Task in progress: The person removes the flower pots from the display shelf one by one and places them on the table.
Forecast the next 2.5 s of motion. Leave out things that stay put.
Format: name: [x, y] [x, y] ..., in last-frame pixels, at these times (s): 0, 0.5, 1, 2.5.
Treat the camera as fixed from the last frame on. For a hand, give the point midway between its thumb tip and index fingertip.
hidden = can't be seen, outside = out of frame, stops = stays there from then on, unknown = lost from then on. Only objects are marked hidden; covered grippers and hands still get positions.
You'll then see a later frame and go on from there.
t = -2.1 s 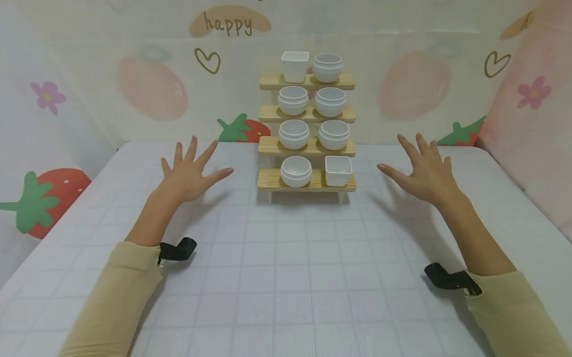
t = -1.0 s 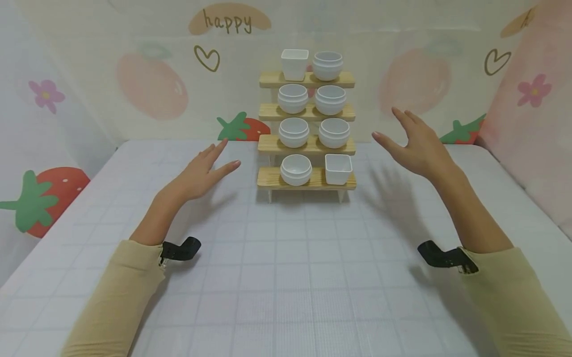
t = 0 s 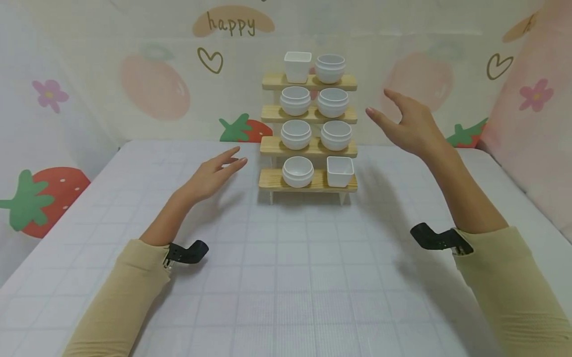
left hand: [243, 155] [246, 159] [249, 162] [256, 169]
right hand: [367, 104] [357, 91] [346, 77] [321, 56]

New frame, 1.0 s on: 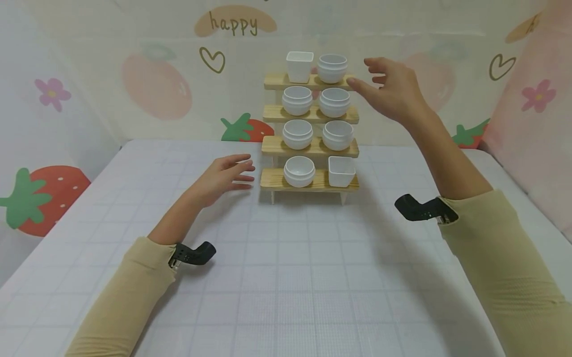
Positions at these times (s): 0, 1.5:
right hand: [348, 77] [323, 56]

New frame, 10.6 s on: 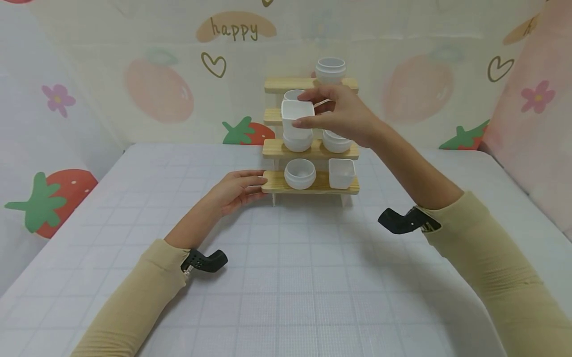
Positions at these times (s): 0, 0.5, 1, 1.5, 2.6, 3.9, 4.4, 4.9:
white square flower pot: [298, 118] [300, 128] [301, 138] [302, 149] [301, 178] [296, 200] [291, 209] [287, 214]
right hand: [293, 118] [296, 127] [297, 137] [297, 147] [296, 176] [293, 197] [288, 205] [284, 210]

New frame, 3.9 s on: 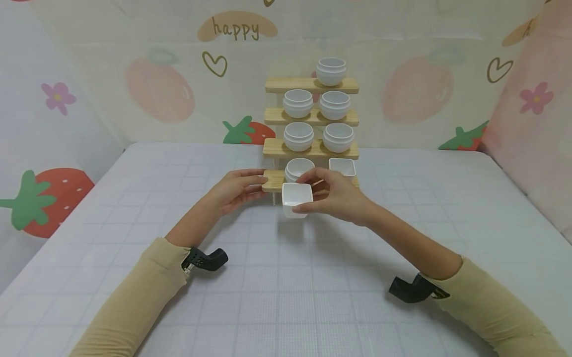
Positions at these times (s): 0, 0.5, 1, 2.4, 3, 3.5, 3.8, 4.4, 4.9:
white square flower pot: [297, 199] [292, 208] [287, 214] [283, 217] stops
right hand: [293, 196] [289, 204] [284, 209] [282, 214] [282, 214] [287, 211] [290, 208] [297, 204] [303, 199]

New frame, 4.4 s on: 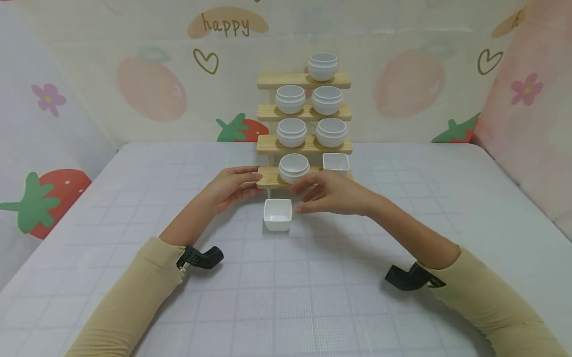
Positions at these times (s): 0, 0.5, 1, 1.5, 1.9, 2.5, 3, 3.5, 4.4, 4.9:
right hand: [291, 200] [297, 195] [304, 185] [314, 172] [321, 162] [327, 153] [325, 143] [327, 123] [333, 94] [337, 83]

